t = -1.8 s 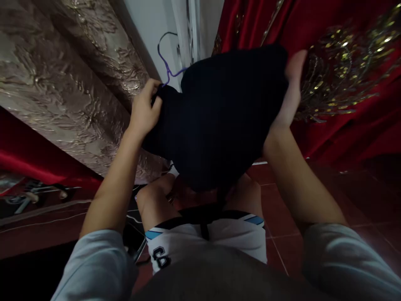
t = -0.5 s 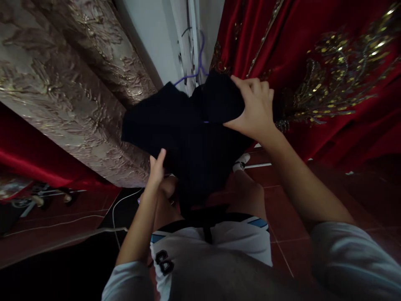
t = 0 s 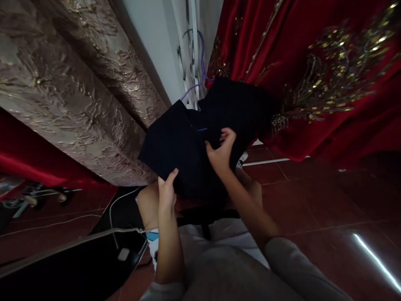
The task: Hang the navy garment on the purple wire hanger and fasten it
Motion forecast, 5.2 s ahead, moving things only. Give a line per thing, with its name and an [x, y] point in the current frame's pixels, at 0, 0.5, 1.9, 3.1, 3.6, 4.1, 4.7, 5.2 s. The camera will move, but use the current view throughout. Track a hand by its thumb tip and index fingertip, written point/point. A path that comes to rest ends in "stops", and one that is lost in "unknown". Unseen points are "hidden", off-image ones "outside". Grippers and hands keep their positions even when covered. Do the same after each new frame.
navy garment: [204, 134] [202, 133] [198, 133] [220, 128] [218, 163] [201, 163] [198, 158] [221, 139]
purple wire hanger: [202, 87] [199, 90] [199, 90] [199, 90] [199, 90] [199, 90] [209, 97] [196, 85]
left hand: [175, 169]/[165, 162] [203, 183]/[203, 175] [210, 175]/[212, 170] unknown
right hand: [210, 142]/[221, 129] [204, 175]/[205, 177] [213, 111]/[206, 122] [226, 153]/[223, 158] [203, 161]/[210, 147] [203, 118]/[199, 120] [219, 138]/[219, 130] [262, 84]/[261, 97]

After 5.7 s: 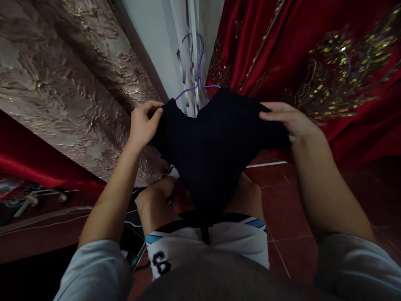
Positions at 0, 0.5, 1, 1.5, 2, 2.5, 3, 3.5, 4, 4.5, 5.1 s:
navy garment: [213, 142] [196, 184] [184, 167] [202, 150] [204, 139] [203, 137] [201, 140] [202, 144] [209, 139] [198, 185] [195, 157]
purple wire hanger: [198, 87] [169, 121] [158, 122] [191, 95] stops
left hand: [163, 109]/[164, 107] [175, 123]/[187, 123] [144, 125]/[143, 114] [191, 156]/[192, 140] [199, 168]/[200, 161] [202, 181]/[204, 183] [210, 169]/[213, 171] [181, 114]/[179, 115] unknown
right hand: [259, 103]/[255, 109] [208, 187]/[194, 185] [231, 107]/[223, 119] [273, 105]/[259, 110] [202, 169]/[203, 179] [204, 175]/[206, 187] [200, 108]/[199, 122] [199, 131]/[203, 142] [199, 161]/[200, 169] [195, 165]/[193, 168] [211, 128]/[219, 135]

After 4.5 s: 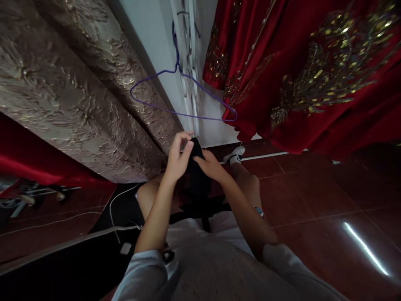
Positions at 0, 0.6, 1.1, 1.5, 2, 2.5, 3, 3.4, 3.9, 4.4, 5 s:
navy garment: [199, 176] [194, 148] [201, 149] [197, 152] [206, 135] [203, 141] [205, 135] [208, 124] [199, 176] [190, 168] [205, 135]
purple wire hanger: [180, 90] [180, 90] [180, 90] [196, 87] [183, 78] [183, 79] [184, 77] [158, 81] [164, 126] [179, 135] [195, 69]
left hand: [193, 145]/[194, 142] [148, 149]/[148, 153] [150, 148]/[150, 150] [158, 108]/[158, 102] [149, 92]/[143, 83] [162, 93]/[162, 90] [155, 95]/[157, 99] [154, 89]/[153, 102] [169, 105]/[176, 109] [171, 137]/[177, 122] [188, 135]/[179, 111]
right hand: [194, 156]/[193, 160] [210, 119]/[218, 125] [219, 119]/[228, 125] [225, 116]/[223, 111] [246, 91]/[249, 88] unknown

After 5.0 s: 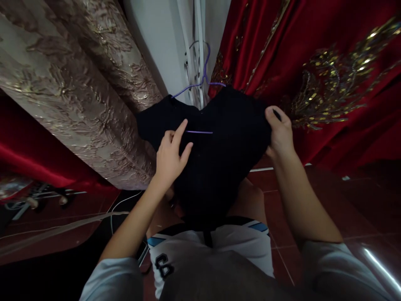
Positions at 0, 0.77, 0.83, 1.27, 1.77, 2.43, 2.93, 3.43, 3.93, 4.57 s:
navy garment: [210, 146] [217, 139] [213, 136] [208, 137] [208, 136] [208, 140] [209, 142] [215, 141] [205, 181] [201, 164]
purple wire hanger: [204, 90] [208, 99] stops
left hand: [194, 146]/[187, 124] [206, 159]/[212, 158] [208, 161]/[213, 157] [208, 185]/[206, 177] [206, 182]/[210, 175] [219, 174]/[220, 174] [203, 120]/[202, 120] [174, 144]/[173, 144] [210, 157]/[213, 155] [170, 163]/[167, 168]
right hand: [266, 106]/[264, 111] [230, 153]/[247, 145] [216, 161]/[224, 157] [209, 177]/[215, 185] [208, 180]/[209, 182] [210, 107]/[210, 119] [209, 132]/[213, 140] [197, 153]/[201, 160] [202, 168]/[202, 164] [213, 128]/[216, 133]

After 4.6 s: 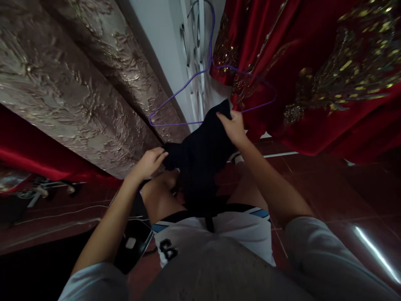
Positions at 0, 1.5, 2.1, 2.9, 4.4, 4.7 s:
navy garment: [202, 155] [214, 136] [198, 188] [189, 129] [209, 123] [204, 126]
purple wire hanger: [210, 90] [207, 74] [165, 121] [173, 59] [195, 79] [195, 79]
left hand: [168, 154]/[166, 159] [157, 105]/[159, 99] [166, 123]/[181, 123] [174, 142]/[183, 129] [210, 161]/[210, 163] [212, 154]/[213, 155]
right hand: [215, 114]/[218, 119] [278, 88]/[263, 103] [228, 186]/[216, 169] [253, 56]/[245, 69] [206, 133]/[205, 141] [205, 83]/[202, 98]

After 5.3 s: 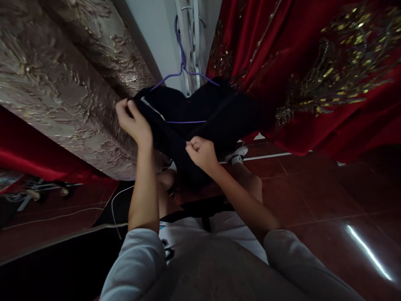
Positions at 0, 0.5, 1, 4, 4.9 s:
navy garment: [200, 130] [205, 153] [198, 162] [191, 127] [205, 133]
purple wire hanger: [185, 89] [185, 89] [185, 89] [224, 70] [205, 83]
left hand: [127, 105]/[132, 104] [175, 134]/[176, 138] [192, 154]/[196, 143] [133, 124]/[153, 121] [180, 168]/[168, 162]
right hand: [187, 145]/[192, 152] [209, 162]/[209, 165] [194, 132]/[188, 126] [227, 118]/[248, 84] [213, 168]/[213, 170]

